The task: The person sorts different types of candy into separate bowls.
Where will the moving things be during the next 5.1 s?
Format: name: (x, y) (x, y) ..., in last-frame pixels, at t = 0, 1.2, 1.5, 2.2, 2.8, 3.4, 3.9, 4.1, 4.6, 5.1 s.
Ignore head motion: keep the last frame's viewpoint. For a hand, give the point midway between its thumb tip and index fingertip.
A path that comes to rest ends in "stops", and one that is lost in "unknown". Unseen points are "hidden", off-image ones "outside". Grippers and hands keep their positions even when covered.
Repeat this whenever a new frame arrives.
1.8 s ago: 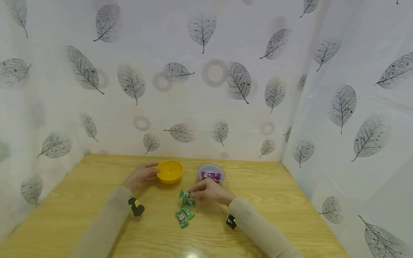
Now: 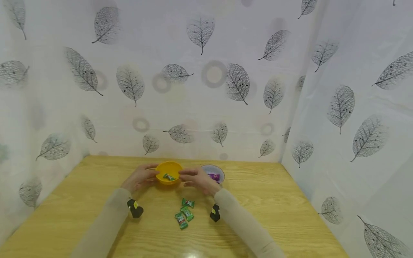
green wrapped candy: (188, 203) (187, 204) (187, 203) (184, 202) (184, 201) (185, 201) (183, 198) (182, 193) (178, 184) (178, 175)
right hand: (180, 176) (191, 205) (190, 205) (186, 205) (185, 203) (185, 204) (184, 200) (182, 196) (179, 187) (178, 177)

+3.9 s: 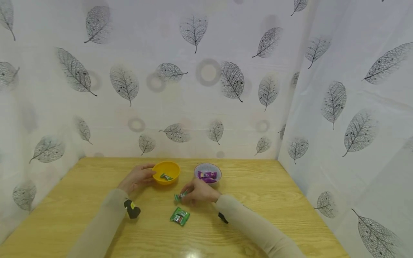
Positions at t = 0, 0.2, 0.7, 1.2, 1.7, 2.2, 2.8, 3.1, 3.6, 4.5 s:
green wrapped candy: (180, 196) (179, 192) (175, 183) (175, 174) (172, 170) (170, 175) stops
right hand: (181, 199) (179, 195) (176, 185) (175, 176) (172, 172) (174, 170) (175, 179) (178, 187) (183, 201) (182, 212)

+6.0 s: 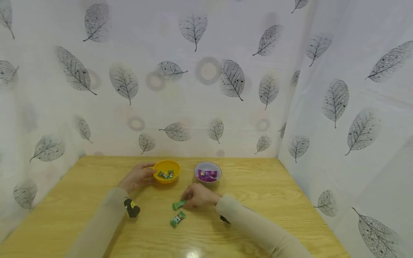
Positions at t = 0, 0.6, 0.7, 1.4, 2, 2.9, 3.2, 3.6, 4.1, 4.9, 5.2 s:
green wrapped candy: (179, 205) (178, 199) (176, 196) (173, 179) (172, 173) (165, 176) stops
right hand: (182, 206) (181, 201) (179, 198) (175, 182) (174, 176) (170, 172) (170, 174) (171, 179) (174, 188) (178, 211) (179, 217)

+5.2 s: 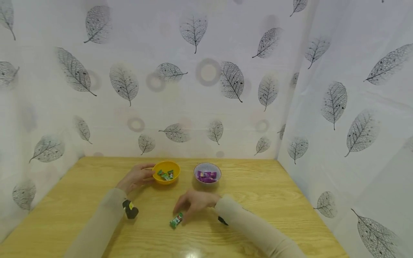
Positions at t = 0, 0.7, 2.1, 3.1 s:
green wrapped candy: (177, 220) (176, 220) (171, 203) (172, 170)
right hand: (178, 218) (178, 219) (174, 203) (174, 172)

